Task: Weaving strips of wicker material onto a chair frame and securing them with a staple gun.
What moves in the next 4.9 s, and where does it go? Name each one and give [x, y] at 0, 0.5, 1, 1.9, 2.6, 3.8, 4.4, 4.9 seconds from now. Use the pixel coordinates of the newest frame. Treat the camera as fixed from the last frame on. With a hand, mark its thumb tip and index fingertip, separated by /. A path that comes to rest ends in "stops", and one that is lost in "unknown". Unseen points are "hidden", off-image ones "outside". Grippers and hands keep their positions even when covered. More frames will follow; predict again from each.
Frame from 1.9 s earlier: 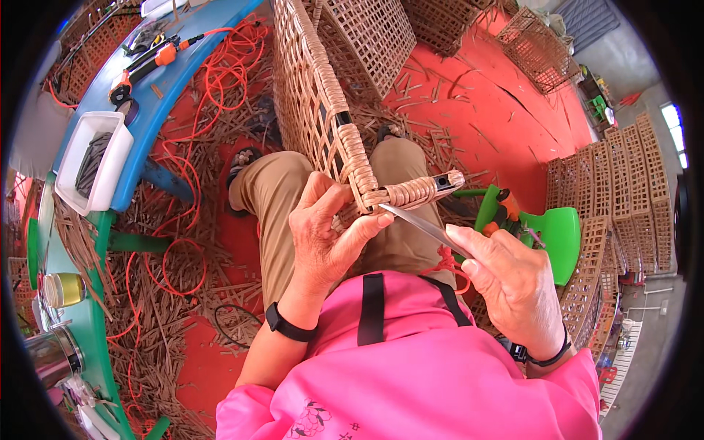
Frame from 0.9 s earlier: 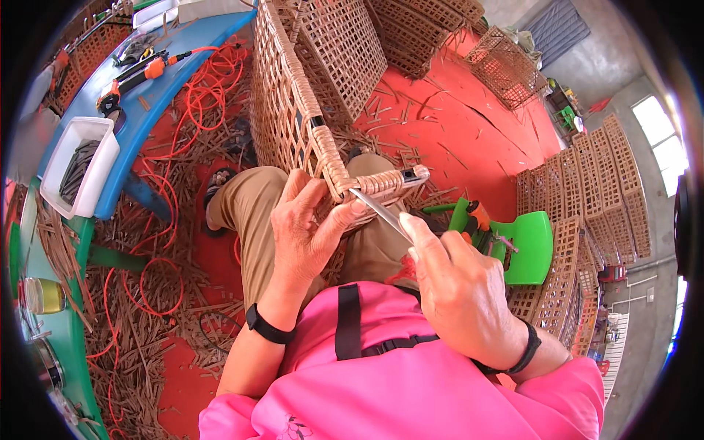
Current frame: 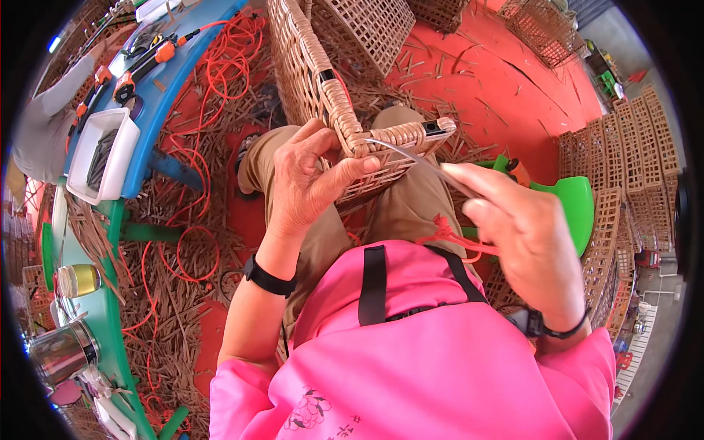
flat metal weaving tool: [429, 167] [468, 161] [492, 151] [460, 160] [424, 141] [407, 150] [417, 160] [530, 217]
left hand: [372, 166]/[346, 154] [373, 159]/[345, 161] [316, 121]/[325, 144] [366, 167]/[346, 165] [376, 174]/[344, 171] [374, 168]/[342, 169] [368, 157]/[343, 162] [280, 161]/[271, 143]
right hand: [464, 203]/[452, 169] [490, 191]/[472, 172] [513, 180]/[489, 165] [483, 201]/[470, 171] [472, 162]/[450, 133] [477, 186]/[445, 133] [456, 202]/[444, 158] [524, 228]/[522, 223]

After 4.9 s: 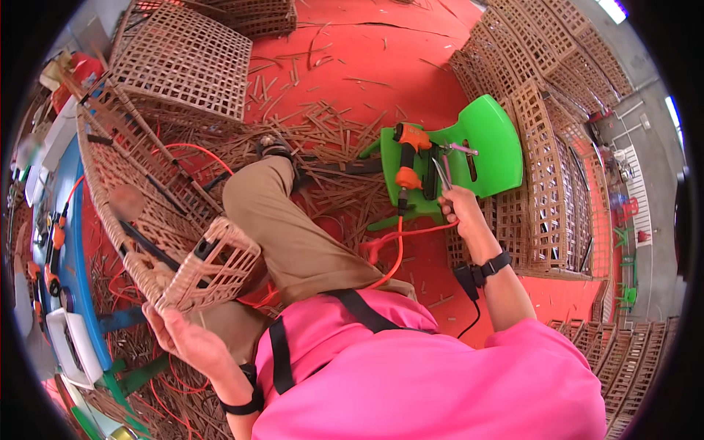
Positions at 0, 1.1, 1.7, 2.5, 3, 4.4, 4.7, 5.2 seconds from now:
woven wicker chair frame: [148, 209] [140, 235] [136, 237] [129, 244] [129, 246] [126, 252] [123, 250] [123, 244]
orange pneumatic staple gun: [411, 154] [419, 145] [501, 129] [182, 394] [176, 392] [158, 382] [157, 386] [150, 386]
left hand: [162, 311]/[153, 294] [197, 326]/[182, 302] [209, 285]/[186, 279] [208, 279]/[194, 279] [213, 280]/[197, 279] [205, 277]/[196, 277] [203, 269]/[196, 277] [208, 266]/[201, 277]
right hand: [442, 192]/[439, 186] [412, 152]/[426, 138] [523, 158]/[511, 114] [322, 371]/[322, 336] [307, 382]/[300, 332] [216, 402]/[230, 362] [217, 403]/[229, 371] [218, 402]/[232, 365]

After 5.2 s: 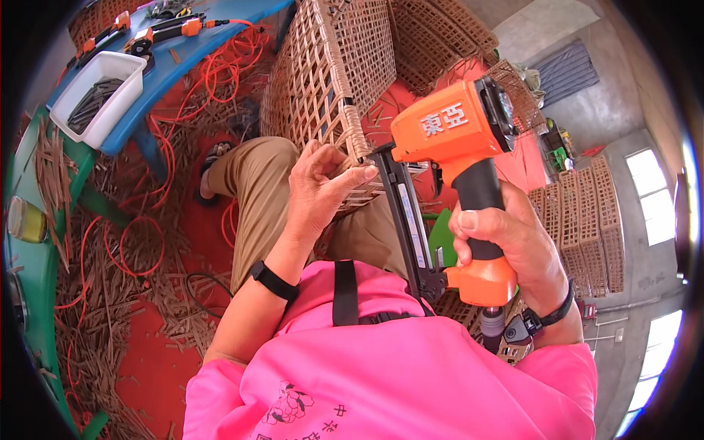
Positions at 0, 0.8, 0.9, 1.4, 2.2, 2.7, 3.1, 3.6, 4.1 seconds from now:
orange pneumatic staple gun: [460, 163] [464, 165] [465, 163] [459, 158] [463, 172] [465, 177] [458, 188] [474, 192] [470, 182]
right hand: [460, 215]/[457, 210] [473, 219]/[461, 208] [476, 215]/[463, 207] [459, 214]/[458, 207] [466, 225]/[457, 214] [469, 236]/[459, 216] [464, 241]/[452, 207] [480, 252]/[462, 205] [479, 238]/[458, 196]

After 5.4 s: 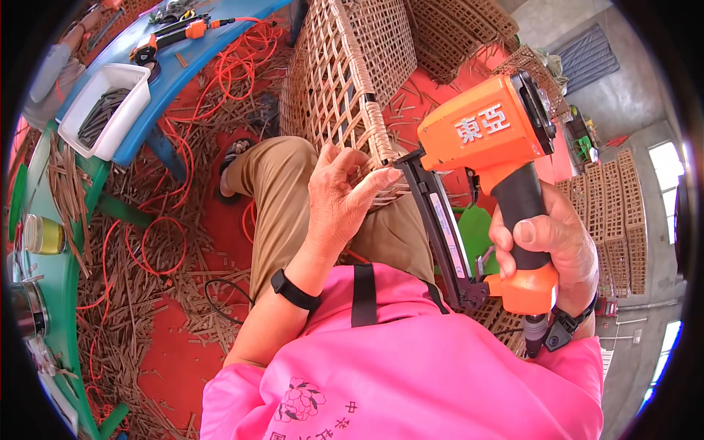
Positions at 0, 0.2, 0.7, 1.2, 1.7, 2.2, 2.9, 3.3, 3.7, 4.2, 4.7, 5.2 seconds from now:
orange pneumatic staple gun: [495, 169] [497, 160] [483, 185] [482, 185] [483, 186] [491, 187] [490, 184] [489, 189] [504, 189] [495, 187] [496, 192] [491, 190]
left hand: [395, 175]/[366, 171] [395, 174]/[367, 171] [391, 172]/[364, 166] [389, 168]/[363, 163] [392, 172]/[360, 169] [396, 172]/[362, 170] [390, 192]/[361, 168] [391, 177]/[363, 170] stops
right hand: [517, 227]/[495, 199] [518, 215]/[498, 196] [476, 245]/[468, 217] [476, 242]/[470, 218] [480, 247]/[477, 218] [478, 257]/[478, 221] [480, 255]/[477, 221] [484, 260]/[478, 225] [507, 258]/[490, 220] [494, 251]/[485, 222] [493, 259]/[484, 219] [484, 251]/[479, 228]

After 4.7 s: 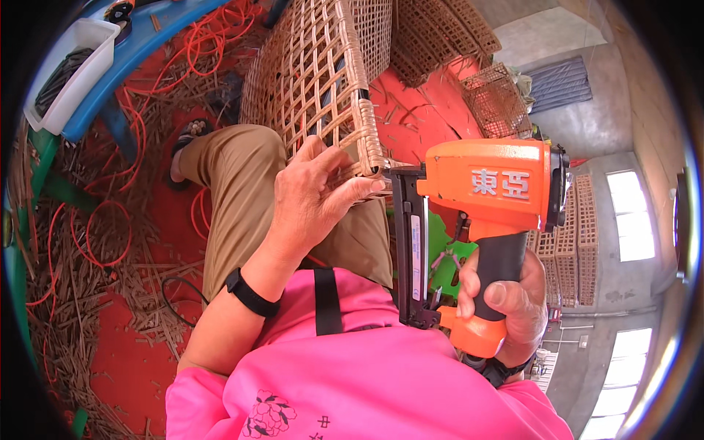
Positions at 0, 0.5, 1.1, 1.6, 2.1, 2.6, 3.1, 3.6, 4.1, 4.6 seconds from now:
woven wicker chair frame: [321, 88] [322, 90] [316, 84] [316, 86] [313, 88] [314, 90] [322, 89] [345, 115] [355, 96] [340, 96]
orange pneumatic staple gun: [491, 220] [487, 216] [485, 190] [477, 185] [482, 186] [483, 188] [468, 208] [517, 241] [504, 252] [498, 239]
left hand: [375, 184]/[344, 173] [374, 185]/[342, 175] [371, 176]/[342, 164] [371, 171]/[341, 165] [371, 183]/[340, 170] [368, 184]/[340, 165] [362, 184]/[334, 169] [318, 162]/[315, 163] [274, 134]/[277, 146] [272, 134]/[265, 120]
right hand: [487, 288]/[470, 242] [479, 280]/[466, 251] [481, 266]/[469, 239] [469, 267]/[462, 237] [474, 257]/[451, 236] [469, 262]/[450, 225] [477, 288]/[459, 241] [505, 262]/[495, 236] [415, 253]/[418, 251] [410, 246]/[427, 244]

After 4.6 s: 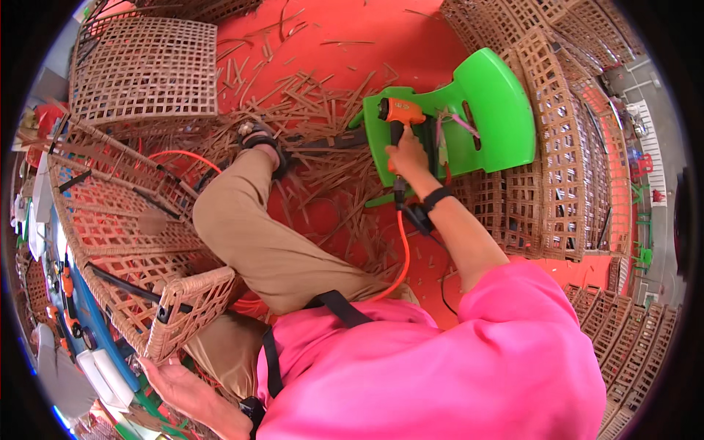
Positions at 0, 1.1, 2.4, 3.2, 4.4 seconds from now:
woven wicker chair frame: [132, 242] [125, 296] [113, 299] stops
flat metal weaving tool: hidden [462, 119] [205, 332] [204, 327] [194, 347]
orange pneumatic staple gun: [404, 130] [294, 244] stops
left hand: [139, 363]/[137, 338] [155, 336]/[165, 314] [172, 328]/[172, 315] stops
right hand: [392, 146]/[408, 124] [475, 141]/[479, 138] [234, 358]/[218, 327] [231, 344]/[204, 325] [220, 374]/[222, 355]

